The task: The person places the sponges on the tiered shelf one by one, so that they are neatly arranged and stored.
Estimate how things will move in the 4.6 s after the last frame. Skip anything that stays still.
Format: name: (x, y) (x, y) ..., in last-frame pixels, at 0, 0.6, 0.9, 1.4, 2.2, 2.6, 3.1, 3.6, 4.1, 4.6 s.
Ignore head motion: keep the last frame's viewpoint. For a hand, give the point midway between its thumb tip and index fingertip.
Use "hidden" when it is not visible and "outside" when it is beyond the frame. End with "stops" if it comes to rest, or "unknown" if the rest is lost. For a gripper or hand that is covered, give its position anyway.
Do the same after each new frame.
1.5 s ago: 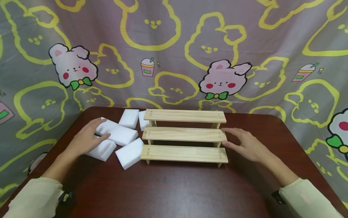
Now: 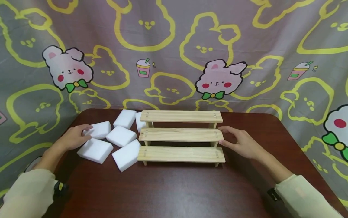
white rectangular sponge: (97, 130) (96, 131) (96, 131) (94, 129) (99, 122) (104, 120) (112, 116) (118, 114) (127, 112) (136, 111)
left hand: (90, 132) (84, 135) (85, 135) (85, 132) (90, 125) (96, 123) (104, 120) (109, 118) (117, 116) (126, 114)

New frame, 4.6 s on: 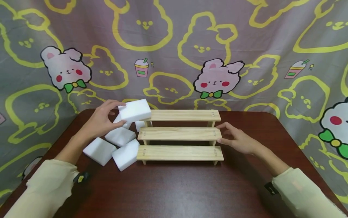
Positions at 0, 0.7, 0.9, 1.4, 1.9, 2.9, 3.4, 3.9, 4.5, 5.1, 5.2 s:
white rectangular sponge: (134, 111) (146, 111) (150, 111) (156, 112) (163, 110) (172, 109) (176, 109) (180, 107) (185, 107) (191, 109) (192, 109)
left hand: (124, 114) (137, 113) (140, 112) (146, 113) (153, 113) (162, 112) (166, 111) (170, 110) (176, 110) (182, 111) (183, 112)

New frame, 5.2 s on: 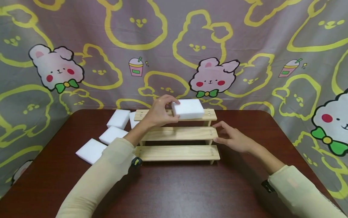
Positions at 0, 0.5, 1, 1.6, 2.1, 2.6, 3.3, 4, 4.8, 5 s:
left hand: (179, 111) (181, 111) (183, 110) (184, 112) (184, 112) (184, 111) (172, 110) (151, 110) (118, 115) (113, 119)

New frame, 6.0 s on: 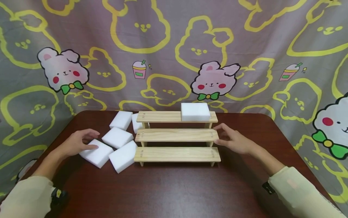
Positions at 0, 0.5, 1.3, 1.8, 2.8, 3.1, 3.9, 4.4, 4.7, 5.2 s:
white rectangular sponge: (96, 153) (92, 151) (89, 147) (91, 146) (89, 140) (94, 135) (106, 127) (111, 124) (116, 122) (120, 120)
left hand: (99, 142) (92, 141) (88, 142) (88, 149) (83, 142) (88, 137) (99, 130) (105, 127) (108, 125) (113, 123)

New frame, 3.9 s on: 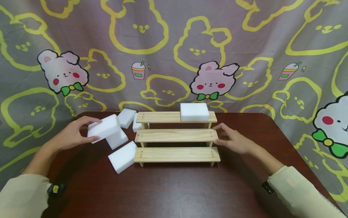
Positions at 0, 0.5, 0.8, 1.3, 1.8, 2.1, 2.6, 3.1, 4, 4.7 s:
white rectangular sponge: (104, 128) (108, 124) (112, 122) (116, 120) (122, 117) (125, 116) (130, 114) (136, 114) (145, 112) (149, 111)
left hand: (99, 131) (104, 127) (107, 126) (112, 123) (118, 120) (122, 119) (127, 118) (132, 116) (141, 114) (145, 113)

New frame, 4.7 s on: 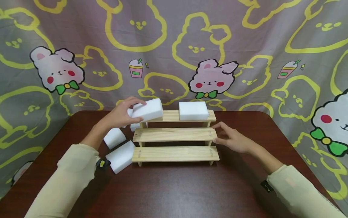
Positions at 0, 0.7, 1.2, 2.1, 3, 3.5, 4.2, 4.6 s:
white rectangular sponge: (147, 110) (151, 110) (153, 110) (157, 111) stops
left hand: (143, 112) (148, 111) (150, 111) (154, 112) (155, 112) (154, 111) (136, 112) (128, 119)

